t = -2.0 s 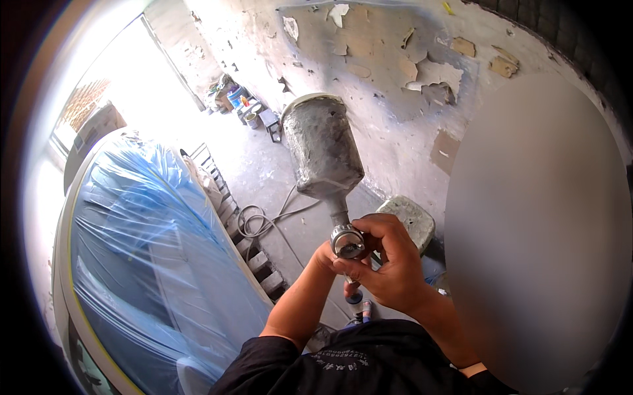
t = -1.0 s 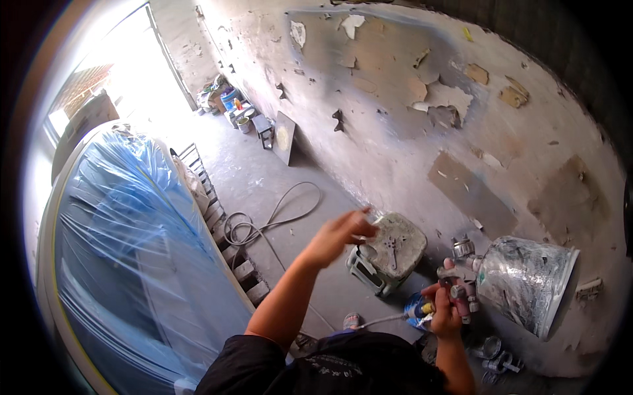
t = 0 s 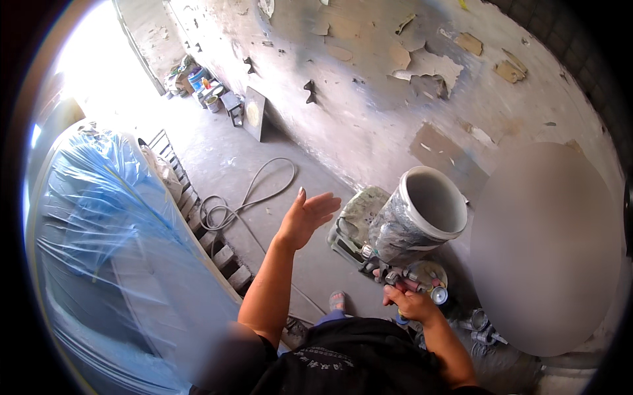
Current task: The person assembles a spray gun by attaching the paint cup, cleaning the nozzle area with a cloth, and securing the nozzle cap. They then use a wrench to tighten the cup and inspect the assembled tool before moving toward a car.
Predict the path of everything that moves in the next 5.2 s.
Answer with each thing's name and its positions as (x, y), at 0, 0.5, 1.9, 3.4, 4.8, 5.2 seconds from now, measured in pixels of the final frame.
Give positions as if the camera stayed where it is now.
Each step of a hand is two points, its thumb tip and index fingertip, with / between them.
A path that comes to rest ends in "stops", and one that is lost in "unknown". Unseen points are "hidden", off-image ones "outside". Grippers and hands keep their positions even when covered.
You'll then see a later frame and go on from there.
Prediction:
paint spray gun with cup: (408, 233) (408, 234) (480, 377) outside hidden outside
left hand: (302, 189)/(334, 195) (314, 191)/(347, 200) (440, 306)/(434, 308) outside/(534, 394) outside outside
right hand: (388, 289)/(380, 279) (389, 289)/(380, 279) (470, 371)/(476, 362) outside outside outside

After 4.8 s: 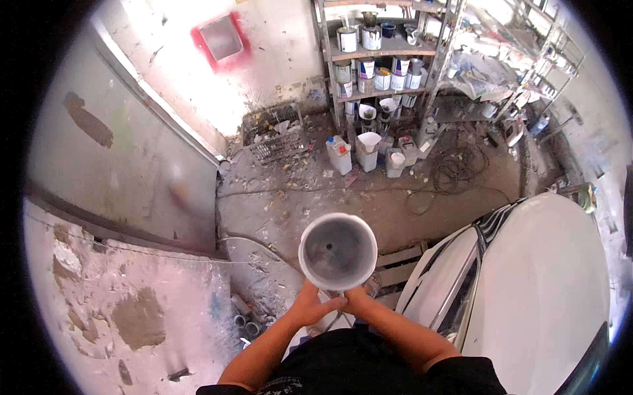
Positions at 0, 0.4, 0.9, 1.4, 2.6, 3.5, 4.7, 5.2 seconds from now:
paint spray gun with cup: (337, 257) (348, 247) (321, 163) (307, 185) (304, 228) (304, 228) hidden hidden
left hand: (340, 303)/(336, 282) (356, 265)/(352, 252) (333, 193)/(323, 184) (317, 210)/(310, 212) (313, 260)/(313, 263) (435, 349)/(445, 344) outside/(419, 384) outside
right hand: (329, 297)/(325, 273) (348, 272)/(344, 247) (399, 243)/(404, 247) (398, 266)/(406, 265) (388, 268)/(399, 263) (382, 229)/(384, 227) (265, 382)/(267, 377) outside

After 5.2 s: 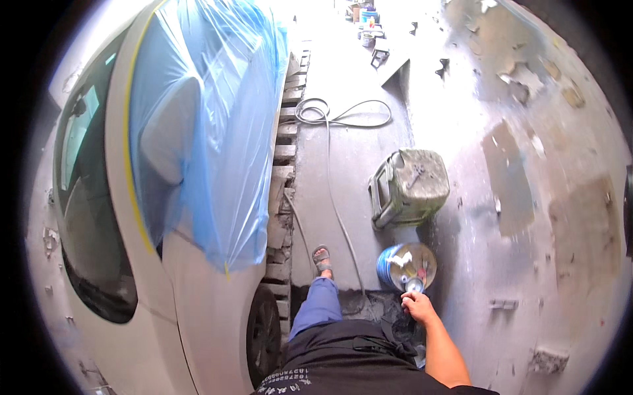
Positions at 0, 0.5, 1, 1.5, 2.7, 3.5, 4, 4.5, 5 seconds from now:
left hand: (263, 349)/(263, 354) (274, 215)/(273, 226) (299, 145)/(297, 158) (309, 97)/(307, 107) (338, 32)/(337, 34) (339, 12)/(339, 14) (342, 8)/(343, 10) (334, 7)/(332, 9) (344, 2)/(344, 5)
right hand: (405, 299)/(402, 298) (400, 198)/(398, 197) (397, 103)/(396, 108) (404, 87)/(407, 91) (386, 32)/(388, 32) (378, 17)/(381, 18) (366, 6)/(368, 7) (366, 5)/(367, 6) (357, 1)/(356, 2)

